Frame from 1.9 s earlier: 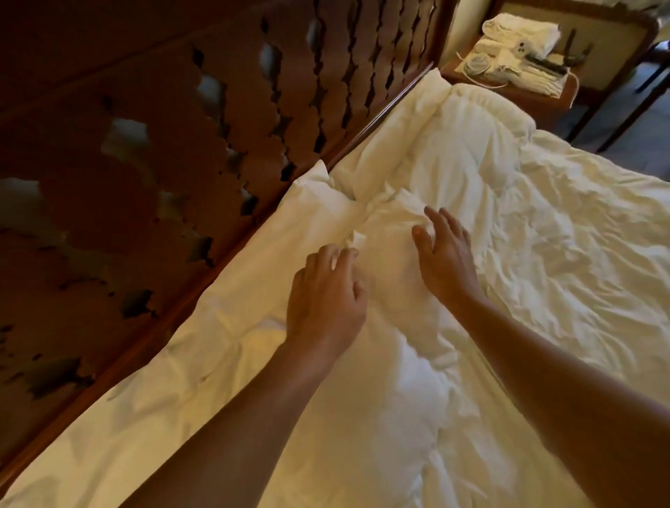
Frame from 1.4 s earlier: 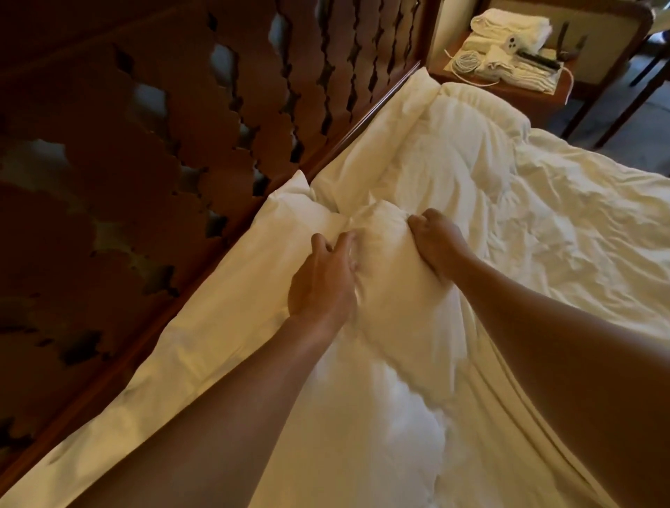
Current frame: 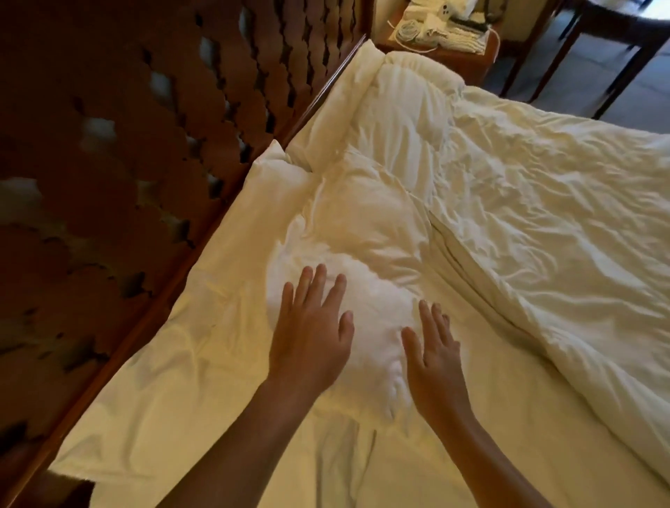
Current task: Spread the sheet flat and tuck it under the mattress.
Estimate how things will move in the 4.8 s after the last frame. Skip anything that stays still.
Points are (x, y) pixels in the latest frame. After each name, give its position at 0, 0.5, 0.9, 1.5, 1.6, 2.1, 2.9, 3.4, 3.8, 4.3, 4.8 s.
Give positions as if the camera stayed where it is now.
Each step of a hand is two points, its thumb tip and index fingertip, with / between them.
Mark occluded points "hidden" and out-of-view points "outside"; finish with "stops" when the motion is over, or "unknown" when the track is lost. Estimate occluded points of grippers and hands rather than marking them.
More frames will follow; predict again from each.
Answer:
white quilted duvet: (513, 251) (513, 251) (513, 251) (513, 251) (513, 251) (513, 251) (513, 251) outside outside hidden hidden
left hand: (348, 306)/(341, 268) outside unknown
right hand: (409, 328)/(423, 299) outside unknown

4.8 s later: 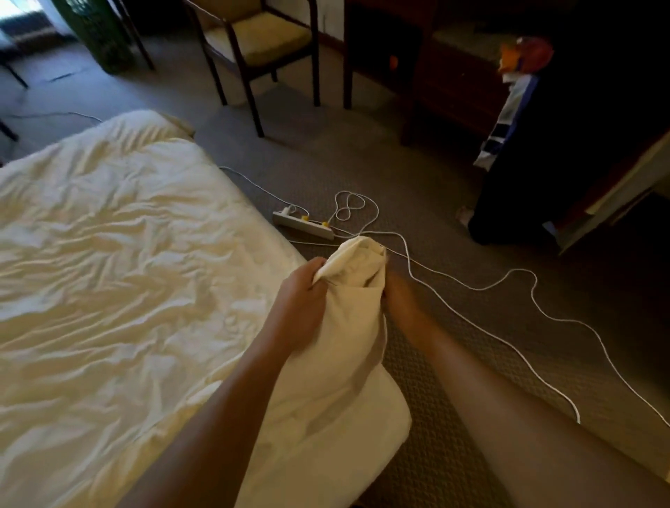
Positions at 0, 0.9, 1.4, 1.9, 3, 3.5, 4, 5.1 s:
white quilted duvet: (147, 314) (136, 225) (165, 201) (161, 215) (144, 216) (148, 218) (202, 221) (154, 260)
left hand: (318, 283)/(338, 280) (230, 209)/(228, 225) (233, 178)/(226, 186) (234, 192)/(227, 199) (221, 199)/(210, 214) (202, 190)/(197, 196) (299, 211)/(297, 212) (245, 285)/(225, 276)
right hand: (375, 266)/(357, 273) (306, 183)/(309, 186) (291, 174)/(290, 183) (263, 196)/(259, 196) (269, 184)/(271, 188) (281, 206)/(290, 212) (323, 248)/(319, 266) (289, 256)/(292, 244)

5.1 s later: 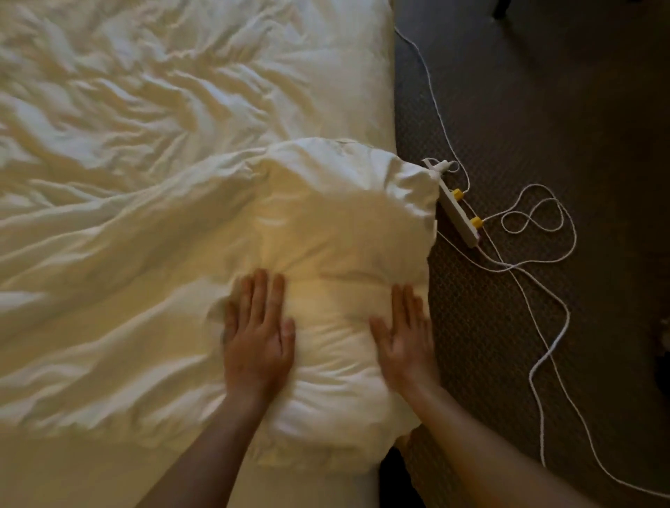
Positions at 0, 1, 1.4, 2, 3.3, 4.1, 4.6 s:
white quilted duvet: (188, 209) (140, 207) (92, 238) outside outside outside outside
left hand: (286, 320)/(274, 281) (269, 285)/(260, 249) (238, 374)/(232, 333) outside/(46, 374) (22, 227)/(13, 231) (19, 164)/(22, 145) (57, 203)/(63, 178)
right hand: (376, 318)/(398, 286) (329, 270)/(331, 230) (288, 394)/(284, 345) (107, 410)/(140, 351) (70, 205)/(87, 205) (78, 166)/(82, 143) (200, 194)/(241, 172)

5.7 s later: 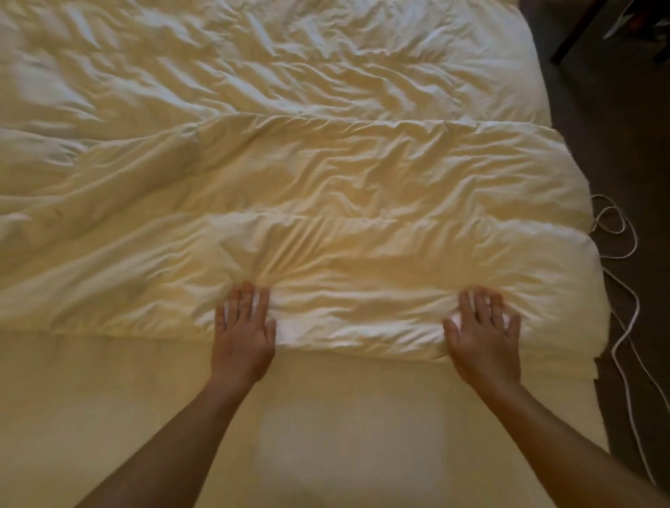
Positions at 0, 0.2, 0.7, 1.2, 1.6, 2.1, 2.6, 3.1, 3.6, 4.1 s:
white quilted duvet: (283, 157) (239, 158) (239, 158) (239, 158) (239, 158) (239, 158) (80, 125) (82, 106) (107, 123) (75, 148)
left hand: (269, 320)/(261, 291) (268, 339)/(262, 303) (107, 380)/(111, 345) outside outside (22, 139)/(32, 128) (51, 140)/(53, 143) (58, 129)/(71, 111) (64, 154)/(68, 131) (6, 241)/(16, 219)
right hand: (451, 319)/(466, 294) (428, 320)/(446, 290) (198, 351)/(220, 312) outside outside/(31, 169) (79, 125)/(97, 107) (132, 135)/(146, 141) (105, 126)/(119, 109) (153, 159)/(185, 143) (164, 243)/(205, 228)

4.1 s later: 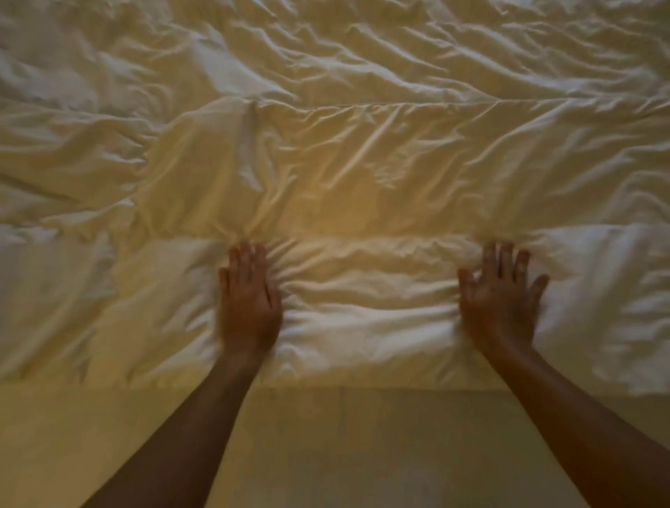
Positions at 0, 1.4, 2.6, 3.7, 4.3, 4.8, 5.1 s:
white quilted duvet: (351, 157) (52, 103) (108, 86) (89, 147) outside outside outside
left hand: (269, 280)/(260, 249) outside (33, 88)/(41, 69) (46, 285)/(60, 249) outside outside outside
right hand: (466, 271)/(492, 248) (47, 177)/(79, 145) (116, 125)/(133, 92) (149, 314)/(179, 276) outside outside outside

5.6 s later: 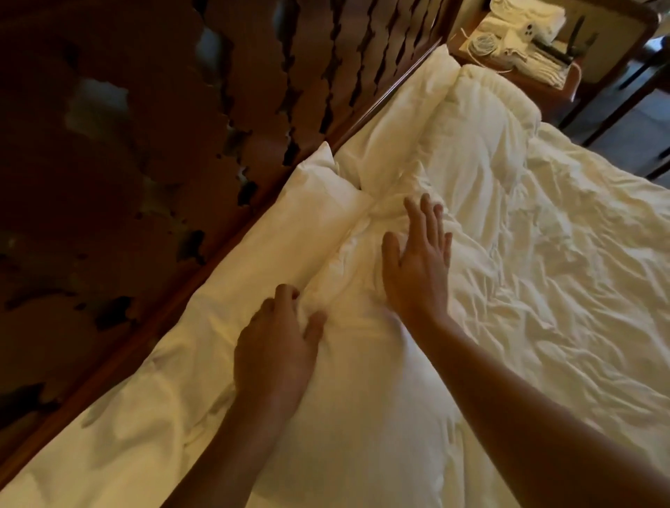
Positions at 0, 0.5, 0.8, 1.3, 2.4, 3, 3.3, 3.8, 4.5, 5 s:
white quilted duvet: (523, 293) (563, 348) (581, 359) (570, 363) outside stops
left hand: (320, 306)/(296, 289) (398, 299)/(376, 261) (453, 278)/(460, 245) (436, 434)/(442, 382) unknown
right hand: (392, 232)/(410, 198) (473, 359)/(490, 345) (470, 307)/(484, 285) (431, 449)/(441, 409) unknown

